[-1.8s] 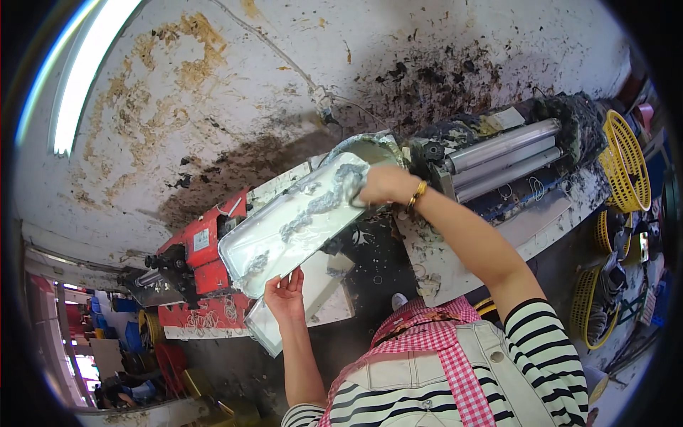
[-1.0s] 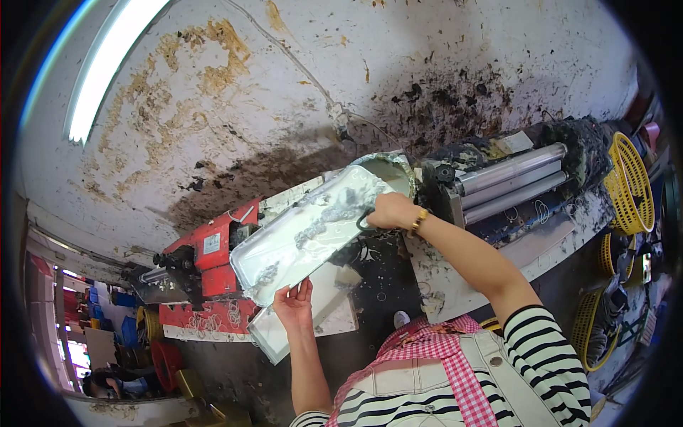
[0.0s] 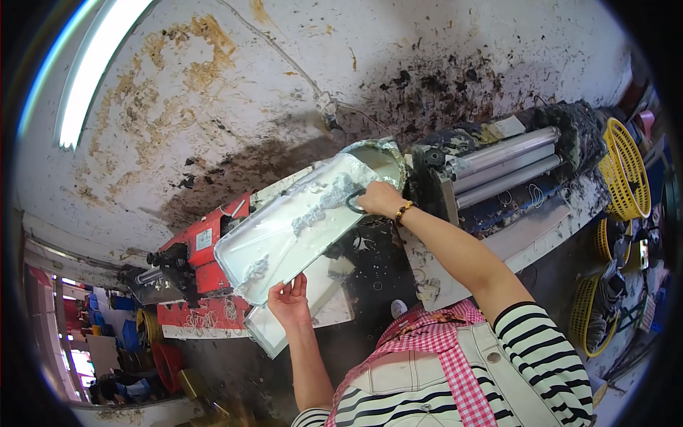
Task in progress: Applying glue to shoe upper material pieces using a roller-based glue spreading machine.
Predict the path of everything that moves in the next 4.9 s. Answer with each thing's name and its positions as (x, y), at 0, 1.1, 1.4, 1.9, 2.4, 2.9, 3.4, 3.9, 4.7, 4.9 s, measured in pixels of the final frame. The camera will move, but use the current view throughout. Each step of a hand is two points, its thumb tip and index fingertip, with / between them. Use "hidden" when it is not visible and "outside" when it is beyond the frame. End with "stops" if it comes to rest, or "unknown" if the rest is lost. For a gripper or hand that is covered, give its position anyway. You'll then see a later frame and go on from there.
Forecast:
long white glue tray: (296, 226) (310, 227) (309, 230) (288, 193) (360, 74) (566, 60) (605, 117) (603, 149) (617, 144) (613, 139)
black-handled scissors: (353, 199) (370, 199) (382, 219) (557, 175) (581, 202) (587, 205) stops
yellow plastic basket with a few dark pieces: (624, 170) (624, 170) (624, 170) (624, 170) (624, 170) (624, 170) (631, 173) (656, 184) stops
left hand: (279, 283)/(282, 278) (286, 292)/(291, 281) (295, 293)/(298, 280) (270, 260)/(275, 248) (313, 169)/(318, 149) (558, 75)/(550, 75) (604, 129)/(598, 127) (600, 136)/(596, 139) (616, 135)/(612, 132) (609, 124)/(605, 125)
right hand: (363, 201)/(372, 200) (377, 211)/(379, 208) (394, 224)/(400, 221) (544, 186)/(543, 177) (575, 210)/(578, 210) (626, 194)/(622, 199) (639, 210)/(638, 212) (660, 227)/(658, 228) (656, 231)/(654, 232) (654, 228)/(652, 229)

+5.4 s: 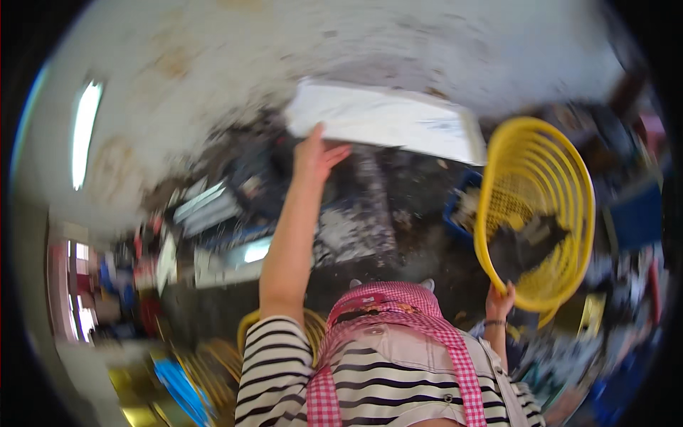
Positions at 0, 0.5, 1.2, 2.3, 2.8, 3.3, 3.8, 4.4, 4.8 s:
long white glue tray: (386, 120) (232, 193) (242, 244) (234, 227) (235, 220) (238, 217) (231, 230) stops
yellow plastic basket with a few dark pieces: (535, 216) (496, 214) stops
black glue pot: (170, 216) (170, 216) (170, 216) (170, 216) (170, 216) (170, 216) (170, 216) (180, 212) (152, 234)
left hand: (322, 123)/(331, 132) (175, 266)/(187, 258) (200, 267)/(213, 265) (210, 231)/(217, 231) (212, 226)/(218, 224) (212, 223)/(218, 221) (172, 244)/(184, 245) (183, 228)/(191, 229) (158, 255)/(167, 254)
right hand: (512, 282)/(509, 283) (367, 287)/(358, 271) (248, 260)/(248, 257) (255, 222)/(256, 221) (260, 215)/(260, 214) (263, 210)/(264, 207) (245, 248)/(248, 249) (230, 260)/(234, 259) (213, 265)/(216, 262)

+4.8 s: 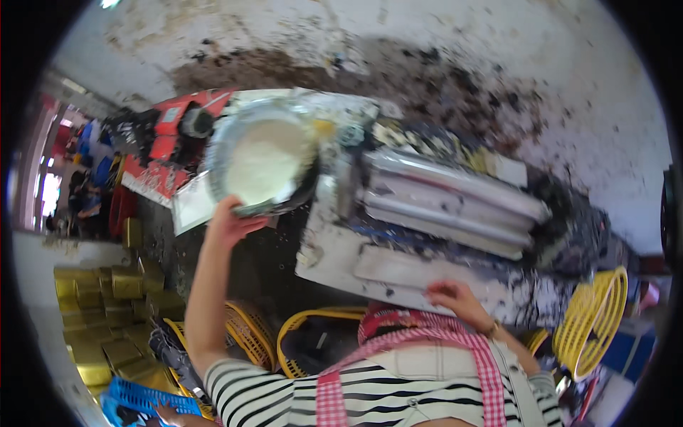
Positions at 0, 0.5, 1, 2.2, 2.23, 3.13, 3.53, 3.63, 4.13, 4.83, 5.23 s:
black glue pot: (264, 159) (359, 318) (467, 310) (506, 285) (507, 285) (504, 285) (502, 285) (501, 284) (505, 283) (512, 277) (518, 270)
left hand: (242, 200)/(255, 200) (287, 361)/(289, 341) (392, 338)/(386, 343) (437, 283)/(411, 322) (437, 282)/(411, 321) (437, 265)/(411, 315) (437, 260)/(408, 311) (435, 258)/(406, 312) (437, 245)/(405, 307) (439, 233)/(401, 299) (431, 229)/(396, 296)
right hand: (433, 299)/(428, 289) (406, 328)/(400, 263) (463, 335)/(463, 281) (487, 306)/(475, 275) (487, 306)/(475, 274) (487, 303)/(474, 271) (489, 303)/(475, 271) (487, 303)/(474, 271) (490, 299)/(474, 272) (494, 295)/(476, 271) (495, 294)/(476, 268)

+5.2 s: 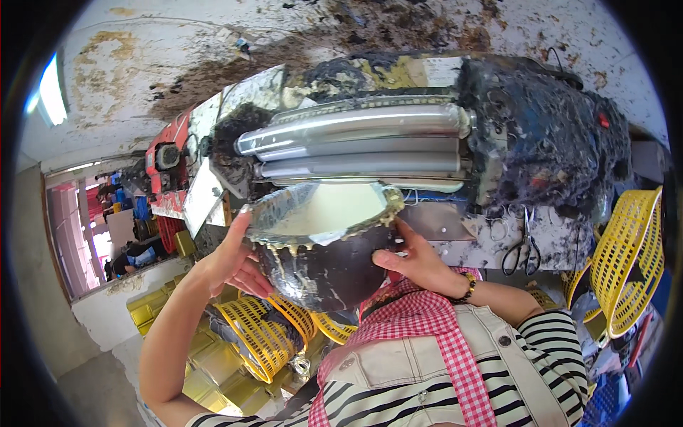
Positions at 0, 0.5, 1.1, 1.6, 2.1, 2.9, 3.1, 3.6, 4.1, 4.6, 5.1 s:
black glue pot: (323, 244) (318, 238) (316, 230) (315, 229) (306, 228) (290, 220) (288, 219) (292, 229) (264, 291) (233, 285) (249, 227)
left hand: (245, 210)/(275, 263) (234, 197)/(264, 259) (232, 188)/(253, 257) (225, 183)/(246, 254) (221, 194)/(233, 247) (204, 169)/(224, 238) (209, 161)/(222, 231) (210, 193)/(225, 248) (279, 301)/(298, 294) (253, 297)/(264, 288) (274, 228)/(278, 226)
right hand: (376, 256)/(388, 215) (368, 253)/(377, 217) (370, 244)/(375, 218) (366, 240)/(375, 218) (354, 250)/(373, 218) (341, 224)/(353, 220) (345, 216)/(351, 221) (341, 242)/(360, 220) (345, 289)/(330, 228) (287, 263)/(284, 256) (261, 217)/(259, 213)

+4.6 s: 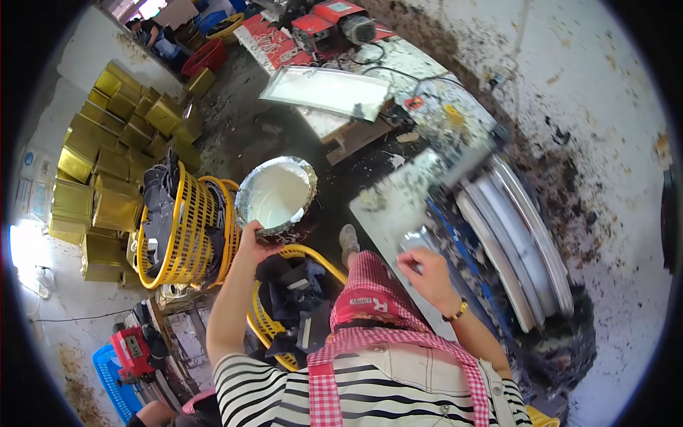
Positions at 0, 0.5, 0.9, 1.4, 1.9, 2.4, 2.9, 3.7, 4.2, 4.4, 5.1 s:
black glue pot: (277, 200) (295, 158) (306, 168) (309, 164) (313, 159) stops
long flat metal plate: (518, 326) (518, 326) (518, 326) (518, 326) (518, 326) (480, 296) (487, 287) (480, 276) (486, 275) (482, 278) (497, 287)
left hand: (262, 224)/(273, 226) (301, 177)/(303, 179) (315, 184)/(316, 187) (325, 199)/(326, 208) (397, 237)/(386, 229) (378, 206)/(376, 199) (406, 205)/(404, 198) (423, 206)/(416, 199) (438, 215)/(436, 228) (434, 217)/(434, 229) (457, 255)/(454, 276)
right hand: (401, 266)/(404, 258) (377, 188)/(379, 181) (389, 192)/(392, 187) (402, 234)/(405, 230) (484, 360)/(484, 360) (503, 359)/(507, 355) (512, 357)/(516, 355) (513, 364)/(517, 363) (514, 359)/(506, 356) (511, 364)/(500, 363) (482, 390)/(493, 393)

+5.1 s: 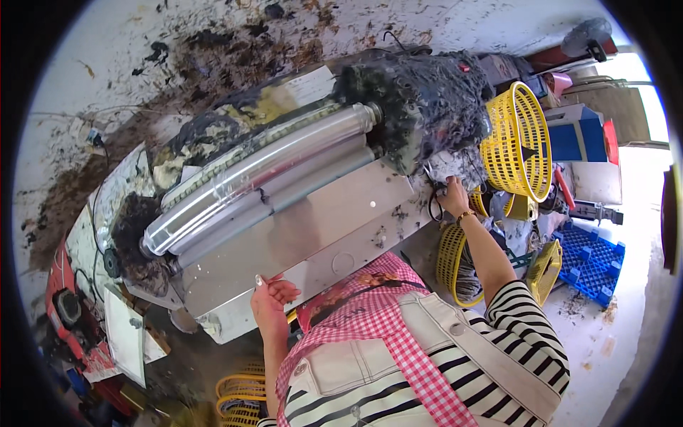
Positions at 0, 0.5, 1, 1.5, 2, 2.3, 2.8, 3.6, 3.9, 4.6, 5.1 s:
black-handled scissors: (437, 196) (452, 203) (323, 216) (296, 212) (294, 210) (312, 203) (397, 165) (392, 176) (474, 201) (425, 199) hidden
long flat metal plate: (297, 235) (290, 239) (281, 248) (271, 257) (271, 257) (272, 255) (289, 244) (284, 246) (284, 241) (281, 237) (267, 232)
left hand: (254, 282)/(279, 278) (264, 271)/(293, 270) (274, 267)/(306, 279) (278, 268)/(307, 284) (277, 268)/(307, 284) (276, 267)/(307, 283) (273, 269)/(303, 282) (271, 266)/(303, 267) (266, 265)/(300, 263) (298, 234)/(327, 225) (293, 226)/(329, 219)
right hand: (438, 197)/(447, 182) (454, 214)/(462, 206) (339, 232)/(350, 214) (300, 223)/(315, 209) (301, 224)/(321, 208) (321, 215)/(344, 200) (403, 177)/(424, 169) (405, 186)/(427, 173) (473, 202)/(473, 201) (185, 201)/(193, 182) (264, 146)/(273, 144)

